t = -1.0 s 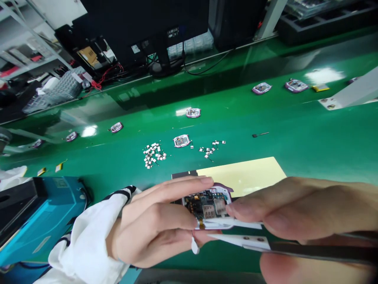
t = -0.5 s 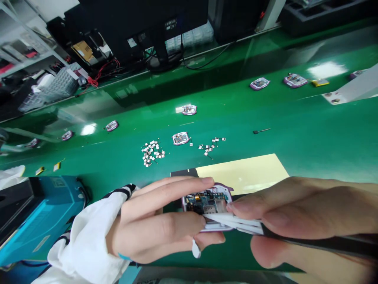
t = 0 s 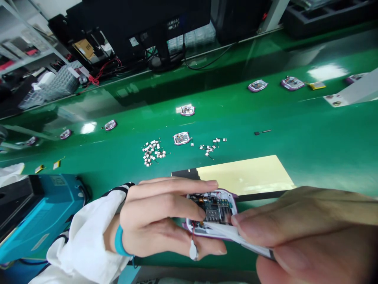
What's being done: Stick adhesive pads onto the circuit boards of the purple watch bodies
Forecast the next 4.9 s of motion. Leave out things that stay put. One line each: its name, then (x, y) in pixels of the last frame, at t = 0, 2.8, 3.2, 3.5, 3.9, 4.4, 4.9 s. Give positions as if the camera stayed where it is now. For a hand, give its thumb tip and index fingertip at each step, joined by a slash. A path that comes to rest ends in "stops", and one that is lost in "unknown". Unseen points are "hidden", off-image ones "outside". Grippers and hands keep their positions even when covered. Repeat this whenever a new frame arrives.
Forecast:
white-tipped tweezers: hidden (283, 209) (228, 191) (224, 178) (228, 179) (281, 224) (239, 224)
purple watch body: (213, 213) hidden (143, 107) (134, 115) stops
purple watch body: (187, 110) (187, 110) (187, 110) (187, 110) (170, 102) (212, 193) (217, 195)

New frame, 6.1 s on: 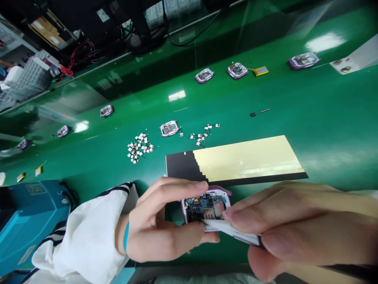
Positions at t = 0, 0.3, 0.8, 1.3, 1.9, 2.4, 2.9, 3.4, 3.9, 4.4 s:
white-tipped tweezers: (260, 241) hidden hidden hidden hidden hidden hidden (254, 248) (255, 260) hidden
purple watch body: (207, 209) (208, 216) (209, 217) (209, 215) (209, 216) (210, 217) (210, 218) (210, 218) (210, 223) (212, 232)
left hand: (204, 231)/(201, 231) (189, 222)/(199, 213) (210, 252)/(200, 216) (209, 253)/(198, 220) (197, 237)/(199, 213) (199, 258)/(199, 215) (195, 247)/(198, 216) (189, 232)/(198, 216) (207, 266)/(198, 226) (218, 277)/(197, 232)

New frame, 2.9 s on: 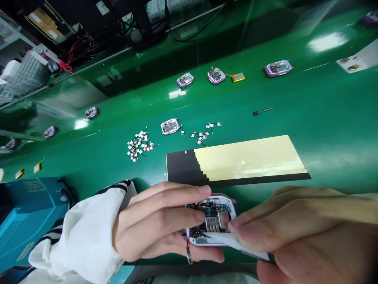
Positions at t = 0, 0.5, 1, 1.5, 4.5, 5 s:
white-tipped tweezers: hidden (258, 252) (260, 265) hidden hidden hidden
purple watch body: (211, 219) (212, 220) (213, 227) (217, 240) hidden hidden
left hand: (196, 250)/(199, 217) (190, 234)/(199, 217) (208, 269)/(199, 228) (221, 282)/(199, 235) unknown

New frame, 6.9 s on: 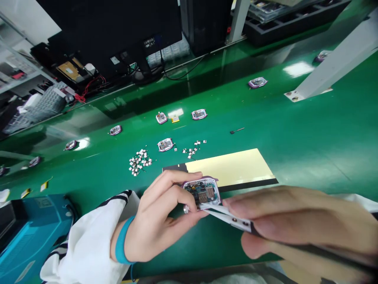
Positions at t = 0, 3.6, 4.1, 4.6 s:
purple watch body: (201, 193) (150, 154) (120, 131) hidden
purple watch body with yellow battery: (161, 118) (161, 118) (161, 118) (135, 126)
left hand: (203, 210)/(195, 212) (156, 165)/(148, 160) (128, 131)/(125, 119) (141, 129)/(142, 120)

